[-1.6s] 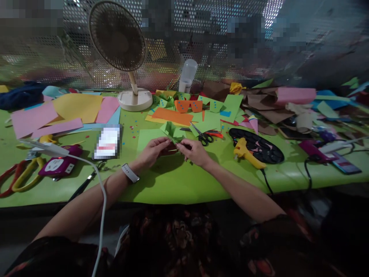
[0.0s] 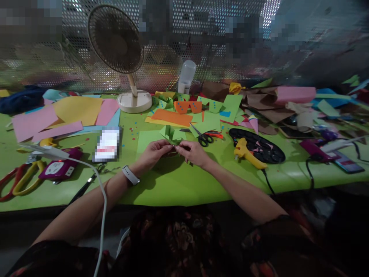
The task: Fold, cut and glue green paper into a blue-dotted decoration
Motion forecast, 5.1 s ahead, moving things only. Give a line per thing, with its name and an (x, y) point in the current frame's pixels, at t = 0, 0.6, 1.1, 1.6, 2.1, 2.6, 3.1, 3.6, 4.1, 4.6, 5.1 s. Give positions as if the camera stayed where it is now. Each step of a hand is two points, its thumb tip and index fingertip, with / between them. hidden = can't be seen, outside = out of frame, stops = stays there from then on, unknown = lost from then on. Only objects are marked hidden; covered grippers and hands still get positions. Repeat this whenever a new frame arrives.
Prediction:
folded green paper glasses: (172, 136) (172, 137) (172, 137) (170, 137) (169, 136) (169, 136) (169, 137) (168, 135) (177, 135) (167, 151) (168, 156)
left hand: (174, 147)/(175, 148) (173, 148)/(174, 148) (174, 146)/(174, 149) (172, 142)/(170, 147) (171, 140)/(172, 142) (171, 142)/(169, 144) (171, 143)/(170, 145) (178, 151)/(176, 156) (168, 139)/(170, 144) (164, 144)/(170, 140) (167, 145)/(168, 129)
right hand: (175, 148)/(180, 154) (175, 150)/(180, 154) (175, 149)/(180, 155) (171, 150)/(175, 152) (170, 147)/(176, 151) (175, 143)/(172, 152) (177, 144)/(186, 153) (178, 143)/(183, 153) (171, 150)/(176, 157) (191, 131)/(188, 133) (171, 146)/(176, 150)

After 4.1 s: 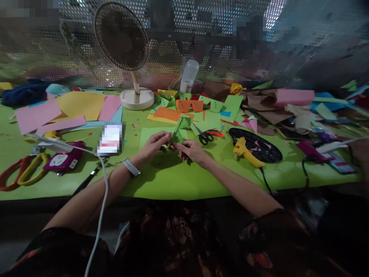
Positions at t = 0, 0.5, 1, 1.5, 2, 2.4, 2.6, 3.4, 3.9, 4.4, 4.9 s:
folded green paper glasses: (179, 131) (169, 147) (171, 156) (182, 139) (169, 132) (165, 134) (166, 133) (168, 137) stops
left hand: (171, 134)/(171, 140) (166, 139)/(172, 136) (169, 140)/(170, 126) (168, 140)/(168, 142) (160, 133)/(158, 137) (156, 137)/(157, 133) (156, 136)/(157, 130) (153, 135)/(156, 130) (152, 133)/(157, 131) (147, 127)/(149, 123) (147, 128)/(150, 124)
right hand: (173, 146)/(177, 153) (192, 128)/(190, 130) (173, 142)/(177, 146) (177, 130)/(177, 129) (176, 134)/(177, 137) (173, 134)/(172, 134) (175, 134)/(173, 133) (157, 107)/(157, 107) (155, 107)/(153, 108) (152, 101)/(151, 103) (145, 115)/(144, 114)

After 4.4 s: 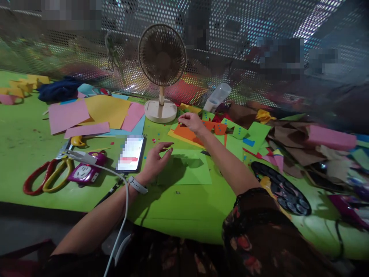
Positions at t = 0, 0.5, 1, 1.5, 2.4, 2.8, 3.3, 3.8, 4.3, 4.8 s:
thin blue paper strip: hidden hidden (164, 137) (185, 162) (185, 163) (188, 168) (188, 169) (188, 172) stops
black-handled scissors: (233, 167) (233, 167) (233, 167) (224, 161) (223, 169) (214, 181) (209, 186) (209, 189) stops
left hand: (172, 150)/(173, 144) (172, 151)/(175, 147) (168, 141)/(170, 146) (189, 164)/(185, 165) (187, 163)/(184, 166) (192, 170)/(188, 177) (191, 171)/(191, 174) (191, 173)/(193, 177) (191, 173)/(193, 178) (191, 174)/(193, 180)
right hand: (178, 119)/(177, 121) (167, 129)/(165, 127) (170, 142)/(172, 143) (218, 166)/(218, 166) (223, 176)/(226, 171) (215, 186)/(212, 183) (208, 193)/(210, 193) (207, 204)/(211, 198) stops

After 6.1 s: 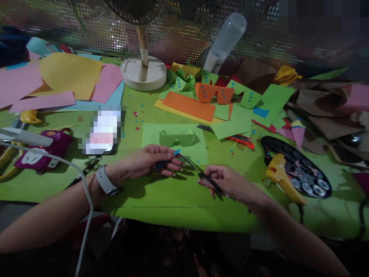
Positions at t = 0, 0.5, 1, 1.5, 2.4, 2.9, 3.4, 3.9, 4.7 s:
thin blue paper strip: (172, 156) (173, 155) (173, 154) (174, 154) (174, 153) (175, 150) (175, 152) (177, 150) (175, 147)

